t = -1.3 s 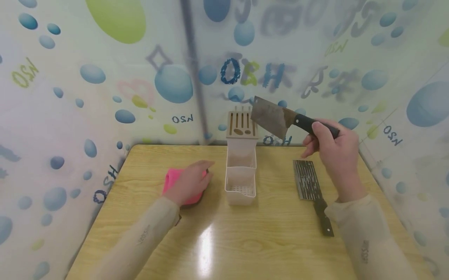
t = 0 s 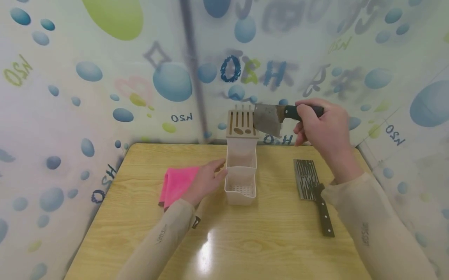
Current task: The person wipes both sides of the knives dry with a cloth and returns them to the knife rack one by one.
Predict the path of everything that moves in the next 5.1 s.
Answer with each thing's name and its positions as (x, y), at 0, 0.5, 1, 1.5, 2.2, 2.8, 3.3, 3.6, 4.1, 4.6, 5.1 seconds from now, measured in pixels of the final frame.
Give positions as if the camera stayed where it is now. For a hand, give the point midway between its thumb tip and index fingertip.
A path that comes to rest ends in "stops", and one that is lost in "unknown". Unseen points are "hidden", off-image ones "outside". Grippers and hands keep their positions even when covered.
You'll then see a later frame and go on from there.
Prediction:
plain steel cleaver with black handle: (279, 117) (271, 114) (268, 111) (266, 110) (264, 110) (262, 108) (260, 107) (260, 108) (260, 109) (258, 111) (258, 113)
right hand: (293, 104) (276, 105) (272, 102) (270, 100) (265, 101) (263, 98) (258, 97) (258, 98) (258, 99) (257, 101) (256, 105)

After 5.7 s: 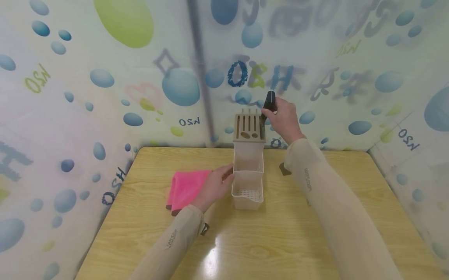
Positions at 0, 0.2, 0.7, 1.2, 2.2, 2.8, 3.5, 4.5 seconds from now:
right hand: (261, 110) (261, 110) (260, 110) (261, 112) (292, 127) (316, 145) (328, 169) (328, 194)

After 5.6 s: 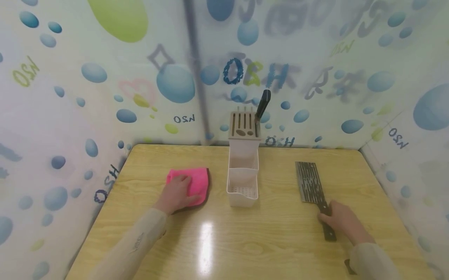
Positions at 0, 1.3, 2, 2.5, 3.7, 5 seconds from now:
large striped-blade cleaver: (314, 195) (300, 184) (298, 177) (295, 170) (286, 159) (253, 161)
pink cloth: (188, 185) (188, 181) (188, 178) (190, 171) (199, 156) (217, 143)
left hand: (192, 188) (186, 189) (182, 185) (183, 179) (193, 162) (218, 144)
right hand: (321, 216) (310, 205) (307, 197) (305, 194) (298, 188) (267, 187)

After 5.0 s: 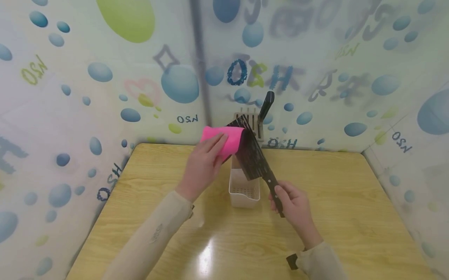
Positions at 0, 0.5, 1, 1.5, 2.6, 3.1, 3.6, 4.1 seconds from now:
large striped-blade cleaver: (257, 162) (254, 162) (254, 161) (252, 163) (253, 152) (253, 147) (249, 152) (249, 152)
pink cloth: (222, 142) (220, 139) (223, 139) (219, 132) (234, 149) (237, 153) (225, 135) (222, 132)
left hand: (221, 144) (225, 139) (228, 140) (223, 132) (240, 151) (243, 154) (229, 133) (228, 131)
right hand: (270, 188) (268, 191) (267, 190) (265, 193) (264, 179) (263, 177) (260, 181) (259, 181)

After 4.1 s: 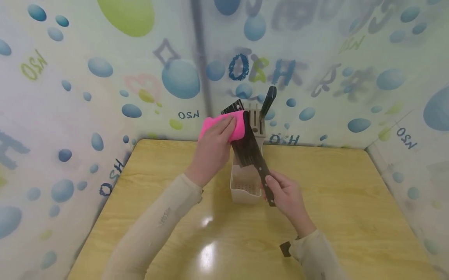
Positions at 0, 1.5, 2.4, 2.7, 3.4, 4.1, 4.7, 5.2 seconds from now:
large striped-blade cleaver: (250, 149) (262, 134) (253, 140) (255, 137) (257, 136) (248, 146) (244, 152) (249, 148)
pink cloth: (223, 128) (243, 155) (234, 142) (237, 148) (241, 156) (228, 138) (217, 128) (224, 130)
left hand: (229, 128) (255, 160) (244, 142) (248, 151) (251, 163) (236, 140) (221, 126) (229, 133)
right hand: (260, 178) (264, 165) (257, 174) (258, 171) (260, 169) (254, 179) stops

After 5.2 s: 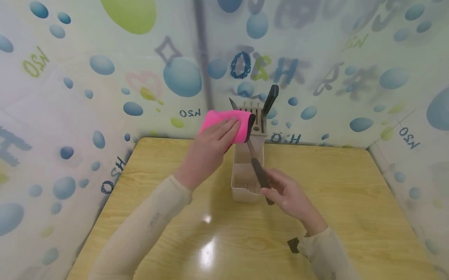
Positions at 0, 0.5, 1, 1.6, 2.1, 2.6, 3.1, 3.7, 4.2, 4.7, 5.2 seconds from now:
large striped-blade cleaver: (250, 146) (254, 136) (256, 135) (249, 140) (246, 146) stops
pink cloth: (226, 128) (228, 139) (236, 151) (231, 144) (219, 136) (207, 128) (202, 125) (211, 130) (226, 139) (233, 143) (225, 136)
left hand: (231, 132) (237, 145) (249, 162) (244, 154) (231, 142) (219, 130) (213, 124) (227, 136) (240, 150) (247, 157) (238, 144)
right hand: (255, 180) (263, 173) (266, 171) (264, 176) (264, 179) (264, 181) (263, 182) (260, 181) stops

